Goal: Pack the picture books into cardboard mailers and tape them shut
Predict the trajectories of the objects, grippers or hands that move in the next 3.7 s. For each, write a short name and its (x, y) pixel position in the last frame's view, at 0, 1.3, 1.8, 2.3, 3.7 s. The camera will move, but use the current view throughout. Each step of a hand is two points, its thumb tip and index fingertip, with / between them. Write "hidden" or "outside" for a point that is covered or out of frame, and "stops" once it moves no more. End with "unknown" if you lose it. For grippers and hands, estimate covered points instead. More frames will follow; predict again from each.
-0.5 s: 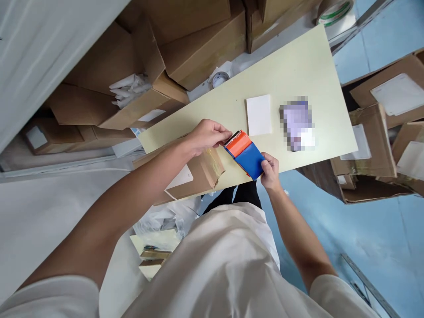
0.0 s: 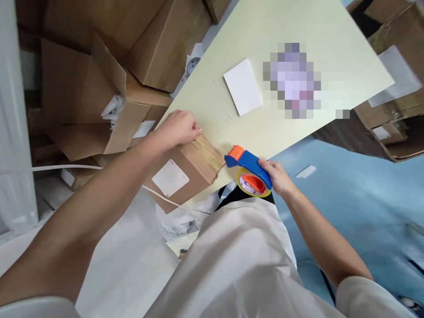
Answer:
blue and orange tape dispenser: (249, 170) (230, 188) (201, 128) (189, 129) (236, 183)
taped cardboard mailer box: (180, 168) hidden (167, 162) (169, 168) (160, 162)
right hand: (256, 159)/(255, 173) (237, 177)/(232, 185) (201, 108)/(200, 122) (187, 128)/(188, 117) (238, 194)/(237, 166)

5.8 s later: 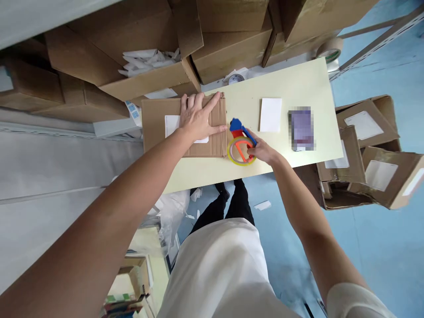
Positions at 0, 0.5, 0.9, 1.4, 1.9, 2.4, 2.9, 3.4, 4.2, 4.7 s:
blue and orange tape dispenser: (241, 143) (222, 187) (263, 185) hidden outside outside stops
taped cardboard mailer box: (185, 126) (186, 128) (180, 144) (182, 151) (185, 153) (190, 144) (210, 144) (208, 141) (201, 145) (201, 145)
left hand: (224, 135)/(217, 94) (227, 133)/(215, 92) (195, 135)/(174, 106) (188, 144)/(168, 127) (168, 166)/(153, 163) (155, 170)/(169, 166) (173, 147)/(176, 155) (180, 144)/(167, 136) (268, 109)/(267, 91) (262, 115)/(263, 111)
right hand: (249, 155)/(244, 132) (232, 183)/(221, 166) (277, 204)/(267, 168) unknown

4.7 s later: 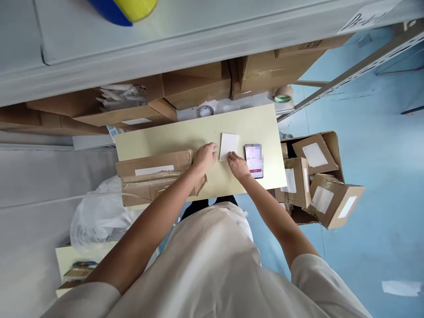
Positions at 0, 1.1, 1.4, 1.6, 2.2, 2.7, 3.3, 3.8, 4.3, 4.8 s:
white adhesive label: (229, 146) (228, 144) (214, 133) (208, 133) (204, 138) (202, 138) (200, 127) (201, 169) (121, 244) (101, 281)
left hand: (216, 153)/(218, 148) (224, 154)/(228, 155) (206, 131)/(207, 132) (206, 130)/(209, 120) (219, 139)/(219, 146) (216, 133)/(215, 139) (202, 111)/(201, 115) (183, 196)/(188, 186) (80, 298)/(109, 261) outside/(86, 299)
right hand: (232, 162)/(225, 159) (229, 154)/(230, 153) (228, 143)/(228, 144) (221, 141)/(221, 145) (217, 142)/(215, 145) (216, 144)/(217, 138) (224, 142)/(232, 126) (202, 178)/(227, 148) (109, 283)/(91, 277) outside/(59, 315)

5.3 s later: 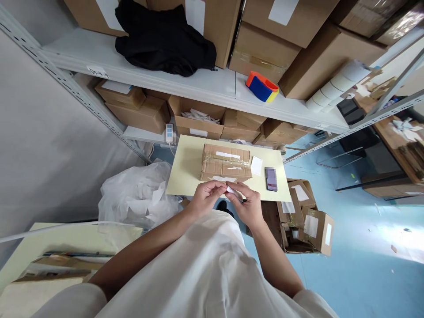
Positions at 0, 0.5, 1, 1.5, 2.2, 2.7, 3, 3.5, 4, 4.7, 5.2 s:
white adhesive label: (229, 189) (225, 186) (223, 181) (235, 182) (237, 166) (236, 176) (243, 186) (236, 160) (231, 174) (219, 169) (218, 170)
white label backing paper: hidden hidden (212, 171) (222, 180) (159, 188) (194, 110) (202, 116) hidden hidden hidden hidden
left hand: (226, 188)/(227, 191) (221, 195)/(224, 199) (214, 187)/(214, 192) (207, 177)/(206, 180) (145, 199)/(146, 199) (190, 116)/(193, 118) (194, 107)/(195, 109) (252, 165)/(252, 159) (241, 163)/(237, 166) (218, 158)/(209, 145) (216, 159)/(212, 147)
right hand: (227, 194)/(225, 186) (229, 195)/(226, 193) (239, 189)/(240, 190) (258, 176)/(258, 178) (248, 169)/(249, 169) (248, 174)/(248, 174) (253, 180)/(254, 181) (255, 157)/(250, 158) (265, 162)/(263, 165) (242, 160)/(244, 159) (239, 162)/(240, 160)

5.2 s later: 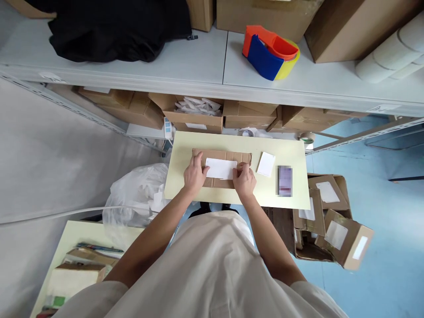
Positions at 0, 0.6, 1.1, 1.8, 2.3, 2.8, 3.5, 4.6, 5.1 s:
taped cardboard mailer box: (221, 168) (221, 168) (222, 168) (239, 184) (361, 216) (334, 190) stops
white adhesive label: (221, 169) (223, 165) (227, 162) (239, 181) (355, 211) (331, 187) stops
left hand: (206, 167)/(201, 153) (216, 188)/(218, 169) (197, 172)/(190, 160) (222, 189)/(213, 172) (397, 206)/(375, 193) (317, 225)/(315, 217) (189, 239)/(190, 231) outside outside
right hand: (236, 170)/(238, 166) (224, 185)/(231, 166) (244, 172)/(250, 165) (281, 233)/(286, 210) outside (331, 259)/(334, 252) (230, 223)/(224, 215) outside outside

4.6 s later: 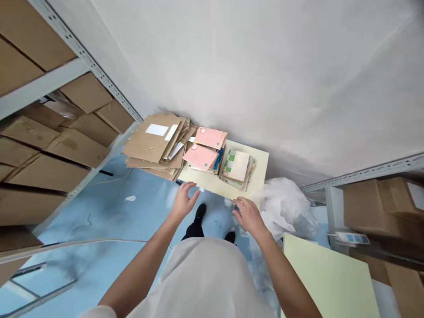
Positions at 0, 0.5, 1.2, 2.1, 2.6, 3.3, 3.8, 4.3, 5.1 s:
pink picture book: (200, 157) (204, 160) (205, 162) (302, 306) outside outside outside outside outside
left hand: (198, 192)/(196, 186) (187, 167)/(195, 160) (187, 156)/(188, 148) (301, 316)/(304, 311) outside outside outside outside outside
right hand: (234, 211)/(231, 202) (205, 171)/(200, 161) (212, 164)/(212, 162) outside outside outside outside outside outside

